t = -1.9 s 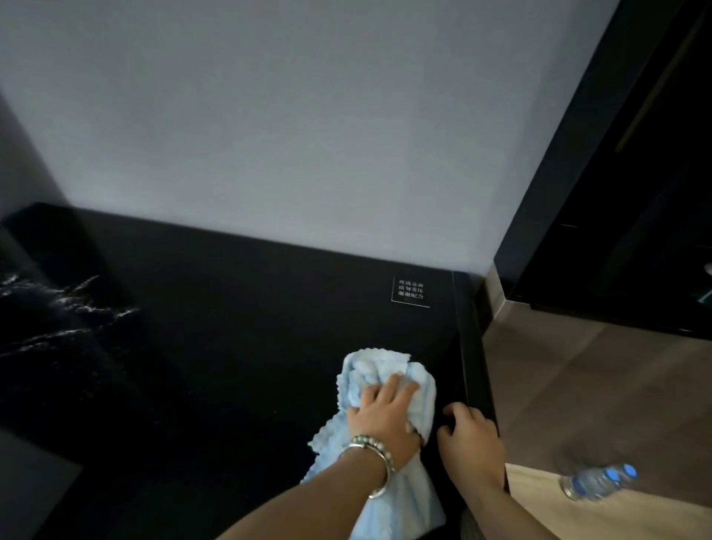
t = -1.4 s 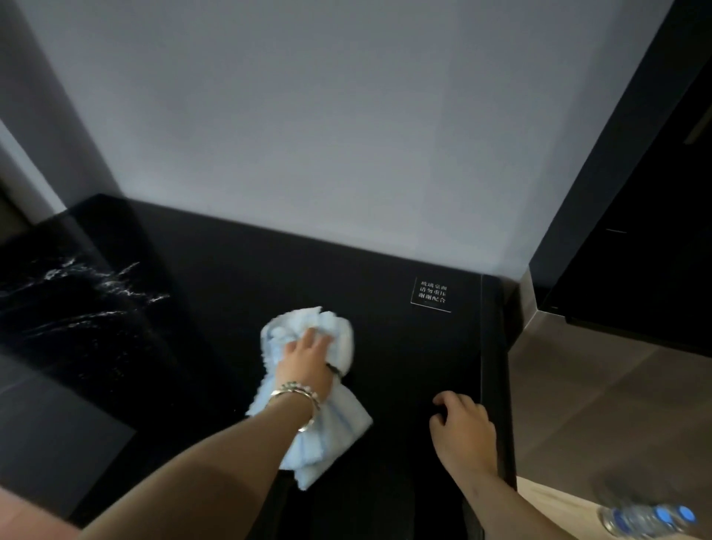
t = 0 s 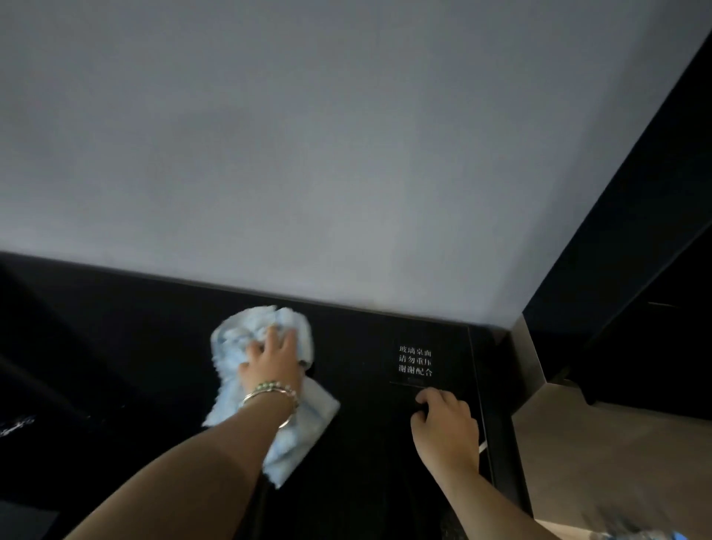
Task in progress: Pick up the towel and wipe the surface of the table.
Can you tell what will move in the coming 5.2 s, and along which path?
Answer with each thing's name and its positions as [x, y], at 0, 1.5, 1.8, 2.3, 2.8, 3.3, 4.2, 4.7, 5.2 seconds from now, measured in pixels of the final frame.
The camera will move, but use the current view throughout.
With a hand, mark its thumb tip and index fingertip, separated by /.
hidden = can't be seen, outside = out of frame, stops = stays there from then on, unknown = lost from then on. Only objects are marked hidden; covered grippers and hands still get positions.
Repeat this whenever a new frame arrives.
light blue towel: [270, 384] [178, 397] [115, 394] [287, 470] [262, 505] [95, 445] [123, 396] outside outside
left hand: [293, 361]/[293, 326] [207, 382]/[225, 344] [148, 366]/[161, 331] [323, 455]/[335, 407] [305, 500]/[315, 439] [135, 403]/[135, 369] [152, 377]/[169, 341] outside outside
right hand: [416, 403]/[413, 383] [259, 395]/[270, 364] [230, 396]/[246, 364] [360, 431]/[380, 413] [336, 477]/[350, 440] [241, 433]/[255, 396] [210, 393]/[222, 367] [80, 476]/[98, 429] [10, 517]/[36, 458]

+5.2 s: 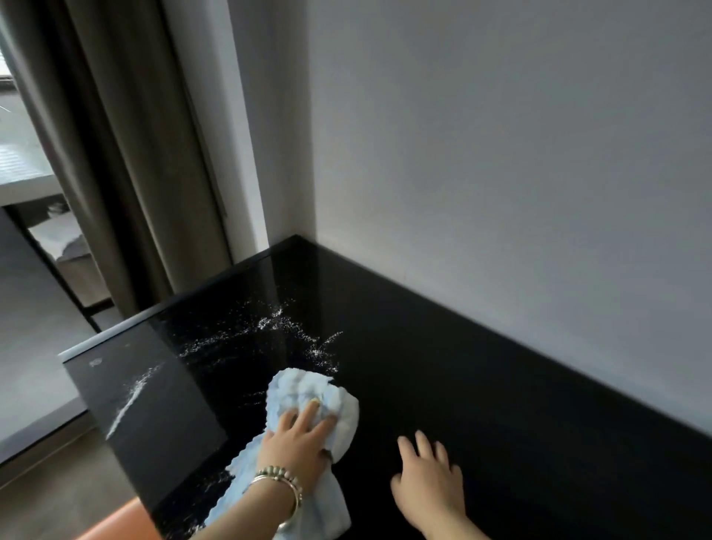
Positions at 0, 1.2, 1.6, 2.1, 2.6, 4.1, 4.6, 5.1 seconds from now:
light blue towel: [298, 448] [298, 465] [358, 518] outside outside outside outside outside
left hand: [328, 469]/[334, 414] [331, 442]/[335, 402] [392, 504]/[397, 453] [455, 539]/[464, 484] outside/[380, 521] outside/[93, 495] outside outside
right hand: [396, 468]/[397, 426] [411, 511]/[414, 457] [473, 536]/[470, 479] outside/[499, 490] [417, 533]/[410, 481] outside/[202, 496] outside outside

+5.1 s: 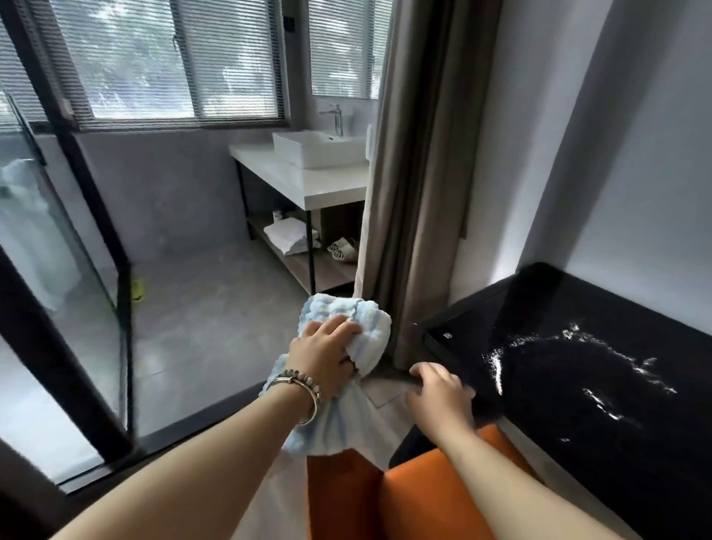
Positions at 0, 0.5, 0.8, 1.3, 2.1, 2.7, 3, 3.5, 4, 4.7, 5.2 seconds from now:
light blue towel: [332, 370] [291, 317] [332, 295] [416, 264] [496, 247] [556, 280] [576, 293] [551, 278] [525, 276] [555, 284] [560, 288]
left hand: [354, 361]/[360, 325] [304, 311]/[317, 290] [342, 292]/[356, 255] [425, 259]/[431, 232] [493, 236]/[505, 226] [525, 263]/[538, 260] [525, 272]/[538, 268] [515, 266]/[527, 267] [500, 266]/[513, 268] [538, 264]/[550, 264] [527, 277]/[542, 270]
right hand: [413, 384]/[408, 362] [352, 347]/[359, 338] [374, 313]/[377, 311] [431, 251]/[429, 249] [496, 240]/[523, 243] [546, 265]/[575, 266] [568, 283]/[590, 280] [539, 266]/[552, 260] [509, 266]/[513, 270] [545, 272]/[562, 267] [548, 275]/[565, 272]

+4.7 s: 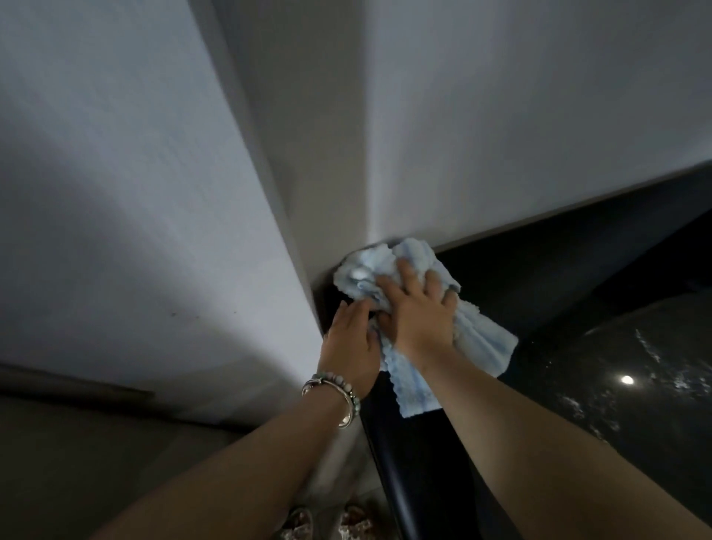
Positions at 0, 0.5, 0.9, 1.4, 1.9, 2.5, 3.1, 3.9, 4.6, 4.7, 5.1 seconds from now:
light blue towel: [421, 321] [434, 321] [507, 347] [508, 394] [530, 535] outside outside outside outside outside outside
left hand: [373, 325]/[380, 298] [375, 355]/[366, 308] [375, 354]/[368, 318] [364, 408]/[370, 368] [388, 522]/[385, 458] outside outside outside outside outside/[441, 535] outside/[437, 513]
right hand: [378, 311]/[381, 272] [386, 310]/[392, 276] [470, 327]/[475, 295] [461, 386]/[463, 349] [481, 528]/[479, 478] outside outside outside outside outside outside/[478, 538]

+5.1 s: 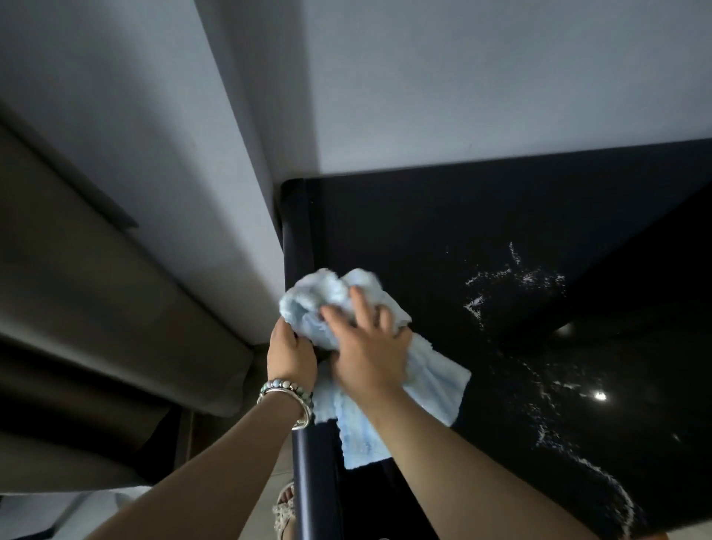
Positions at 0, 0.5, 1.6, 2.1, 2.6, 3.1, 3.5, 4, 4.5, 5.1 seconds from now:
light blue towel: [373, 359] [369, 327] [334, 228] [415, 259] [540, 232] [532, 299] [619, 286] [643, 302] [608, 358] [644, 406]
left hand: [298, 335]/[310, 315] [287, 316]/[287, 296] [280, 246]/[277, 226] [332, 260]/[341, 234] [433, 313]/[402, 270] [432, 317]/[402, 274] [431, 317]/[403, 273] [433, 316]/[405, 280] [433, 326]/[407, 285] [435, 351]/[415, 308]
right hand: [339, 359]/[330, 325] [340, 316]/[333, 288] [313, 218]/[299, 199] [387, 245]/[379, 230] [523, 214]/[522, 183] [509, 292]/[490, 291] [578, 289]/[572, 256] [630, 277]/[621, 257] [593, 340]/[580, 303] [627, 381]/[614, 346]

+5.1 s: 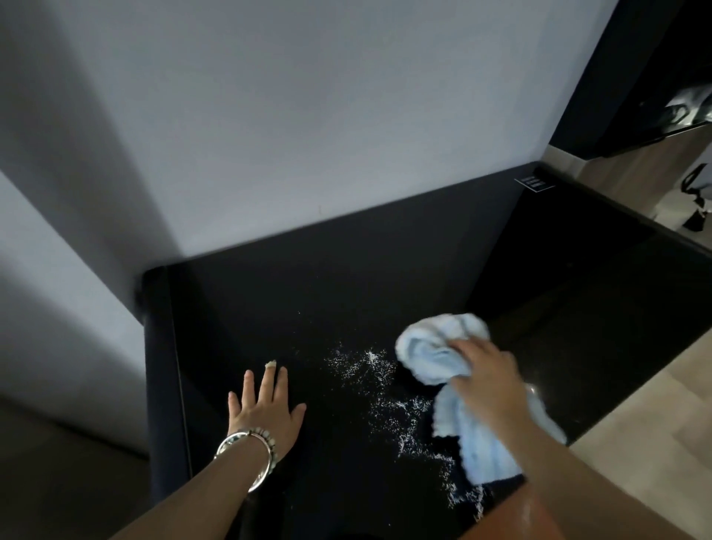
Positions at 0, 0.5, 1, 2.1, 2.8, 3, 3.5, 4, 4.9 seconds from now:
light blue towel: [473, 390] [456, 368] [439, 320] [351, 272] [315, 273] [335, 311] [344, 302] [386, 312] [421, 341]
left hand: [303, 397]/[280, 362] [303, 394]/[284, 360] [283, 366]/[269, 335] [271, 323]/[250, 301] [267, 321]/[250, 300] [261, 322]/[249, 299] [257, 327]/[249, 300] [271, 352]/[257, 325] [286, 386]/[270, 353]
right hand: [454, 373]/[445, 346] [447, 348]/[444, 320] [425, 308]/[428, 285] [339, 260]/[325, 246] [296, 279]/[276, 268] [322, 312]/[297, 314] [331, 304]/[304, 286] [368, 312]/[352, 282] [385, 346]/[380, 316]

